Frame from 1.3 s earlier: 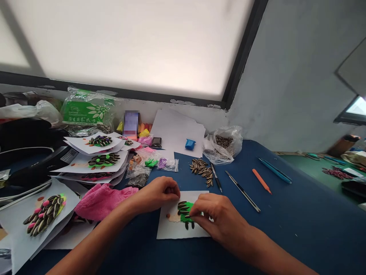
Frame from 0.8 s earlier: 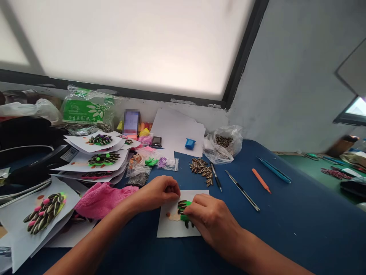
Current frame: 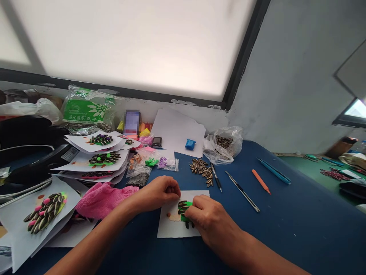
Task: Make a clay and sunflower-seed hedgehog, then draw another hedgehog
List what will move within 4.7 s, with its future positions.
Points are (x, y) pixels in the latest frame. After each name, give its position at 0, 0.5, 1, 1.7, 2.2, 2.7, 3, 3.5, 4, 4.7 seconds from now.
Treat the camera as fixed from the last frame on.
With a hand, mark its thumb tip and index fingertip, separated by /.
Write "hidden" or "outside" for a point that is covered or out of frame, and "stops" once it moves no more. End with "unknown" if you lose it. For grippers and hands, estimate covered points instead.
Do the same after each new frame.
striped sunflower seed: hidden hidden hidden hidden (207, 183) (207, 188) (206, 183) (187, 220) stops
left hand: (179, 197)/(179, 200) (179, 198)/(179, 200) (179, 198)/(179, 201) (179, 198)/(179, 201) (179, 198)/(179, 200) (179, 198)/(179, 200) (179, 198)/(179, 200) (176, 199)/(179, 200) (182, 216)/(178, 197) (183, 217)/(178, 197)
right hand: (193, 212)/(191, 223) (205, 186)/(203, 191) (215, 182)/(211, 185) (209, 181)/(207, 185) (212, 184)/(208, 188) (210, 189)/(207, 192) (210, 183)/(207, 186) (191, 217)/(191, 225) stops

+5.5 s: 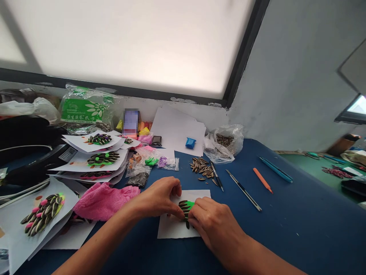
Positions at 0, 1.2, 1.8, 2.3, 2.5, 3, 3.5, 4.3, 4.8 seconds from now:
striped sunflower seed: hidden (202, 180) (197, 183) (190, 197) (188, 199) (187, 201) stops
left hand: (182, 215)/(178, 198) (175, 189)/(179, 190) (174, 193)/(181, 193) (178, 191)/(183, 196) (180, 192)/(182, 196) (186, 195)/(181, 200) (184, 198)/(180, 202) (186, 195)/(179, 201) (184, 192)/(179, 198)
right hand: (192, 215)/(194, 225) (205, 180)/(202, 182) (199, 183)/(195, 186) (195, 196)/(188, 199) (194, 199)/(188, 203) (194, 201)/(190, 206) (193, 200)/(189, 206) stops

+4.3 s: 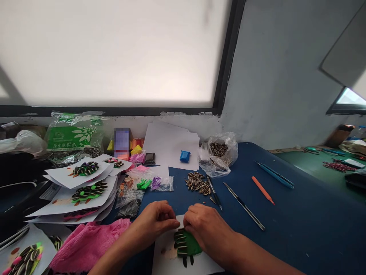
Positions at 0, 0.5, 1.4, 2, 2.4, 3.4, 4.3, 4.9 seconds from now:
striped sunflower seed: hidden hidden (198, 187) (196, 187) (190, 228) (186, 231) stops
left hand: (180, 222)/(174, 229) (178, 218)/(173, 225) (169, 212)/(174, 219) (173, 209)/(176, 216) (173, 210)/(176, 216) (172, 210)/(176, 215) (172, 210)/(176, 215) (179, 221)/(180, 230)
right hand: (189, 223)/(187, 232) (188, 223)/(186, 231) (202, 191)/(197, 190) (200, 190)/(197, 193) (196, 226)/(189, 230) (191, 229)/(188, 236) (194, 229)/(189, 234) (194, 230)/(193, 238)

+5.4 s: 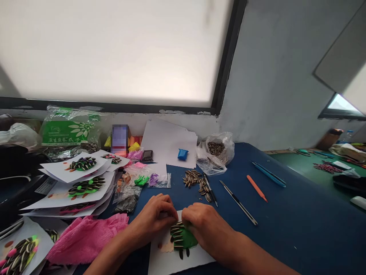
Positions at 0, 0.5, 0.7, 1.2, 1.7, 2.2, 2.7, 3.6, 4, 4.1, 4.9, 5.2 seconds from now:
striped sunflower seed: (180, 224) (178, 223) (177, 224) (179, 219) (179, 220) (178, 224) (180, 216) (180, 222) stops
right hand: (189, 224)/(188, 233) (182, 222)/(176, 224) (181, 221)/(177, 227) (183, 218)/(182, 221) (184, 218)/(181, 222) (181, 220)/(179, 229) (186, 215)/(183, 218) (186, 219)/(177, 223) (184, 220)/(180, 229) (184, 220)/(182, 230) (184, 221)/(185, 231) (192, 203)/(190, 213)

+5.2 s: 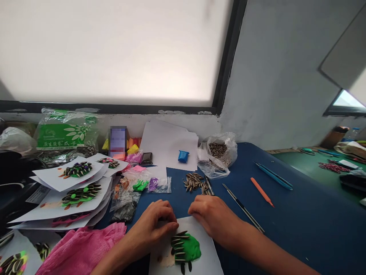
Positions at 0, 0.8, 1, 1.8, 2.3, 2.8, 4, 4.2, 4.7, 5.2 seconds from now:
striped sunflower seed: hidden hidden hidden (194, 188) (193, 237) (188, 236) stops
left hand: (178, 222)/(173, 231) (174, 220)/(178, 223) (174, 220)/(179, 223) (173, 221)/(179, 222) (176, 221)/(181, 226) (173, 224)/(181, 230) stops
right hand: (194, 210)/(191, 221) (192, 187)/(189, 191) (195, 184)/(191, 189) (197, 190)/(193, 191) (200, 237)/(193, 242) (197, 235)/(189, 240) (188, 238)/(187, 246) (188, 237)/(187, 246) (194, 233)/(189, 237) (193, 233)/(188, 239)

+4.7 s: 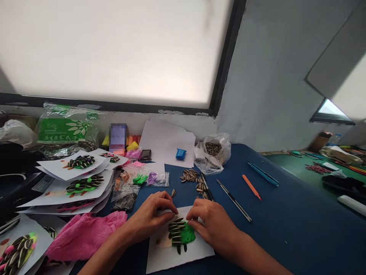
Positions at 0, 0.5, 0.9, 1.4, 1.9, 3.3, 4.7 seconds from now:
left hand: (174, 212)/(178, 218) (177, 215)/(177, 220) (177, 216)/(178, 221) (177, 215)/(177, 221) (179, 215)/(178, 221) (172, 206)/(176, 207) (165, 201)/(168, 203)
right hand: (190, 221)/(185, 224) (188, 220)/(184, 226) (188, 222)/(184, 226) (187, 220)/(184, 226) (184, 220)/(182, 226) (205, 196)/(201, 199) (199, 189)/(197, 193)

